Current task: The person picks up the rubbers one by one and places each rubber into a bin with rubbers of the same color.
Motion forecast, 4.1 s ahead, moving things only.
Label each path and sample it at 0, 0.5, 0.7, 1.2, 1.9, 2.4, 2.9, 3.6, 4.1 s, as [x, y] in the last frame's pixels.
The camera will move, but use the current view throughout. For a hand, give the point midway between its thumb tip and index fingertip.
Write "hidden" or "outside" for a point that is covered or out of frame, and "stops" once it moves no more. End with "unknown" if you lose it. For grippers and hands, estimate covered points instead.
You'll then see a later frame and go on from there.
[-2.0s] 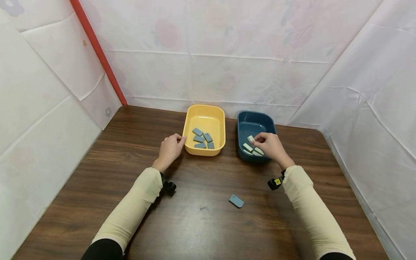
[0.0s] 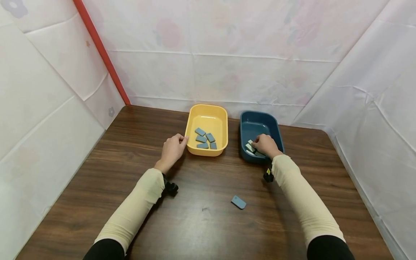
left hand: [181, 139] [181, 140] [180, 140] [180, 140] [180, 140] [180, 140] [180, 140] [182, 137] [196, 142]
right hand: [248, 145] [249, 142] [250, 142] [264, 141] [279, 148] stops

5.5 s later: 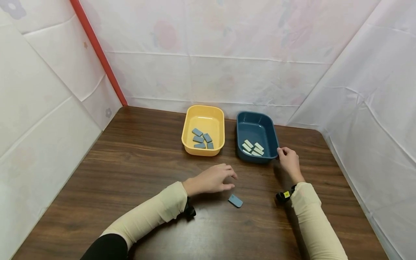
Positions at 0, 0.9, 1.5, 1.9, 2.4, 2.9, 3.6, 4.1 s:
blue-gray eraser: [235, 201] [237, 202] [236, 201] [235, 199] [235, 193] [233, 183] [228, 167] [218, 147]
left hand: [230, 184] [238, 206] [235, 206] [234, 203] [234, 197] [233, 186] [228, 169] [217, 148]

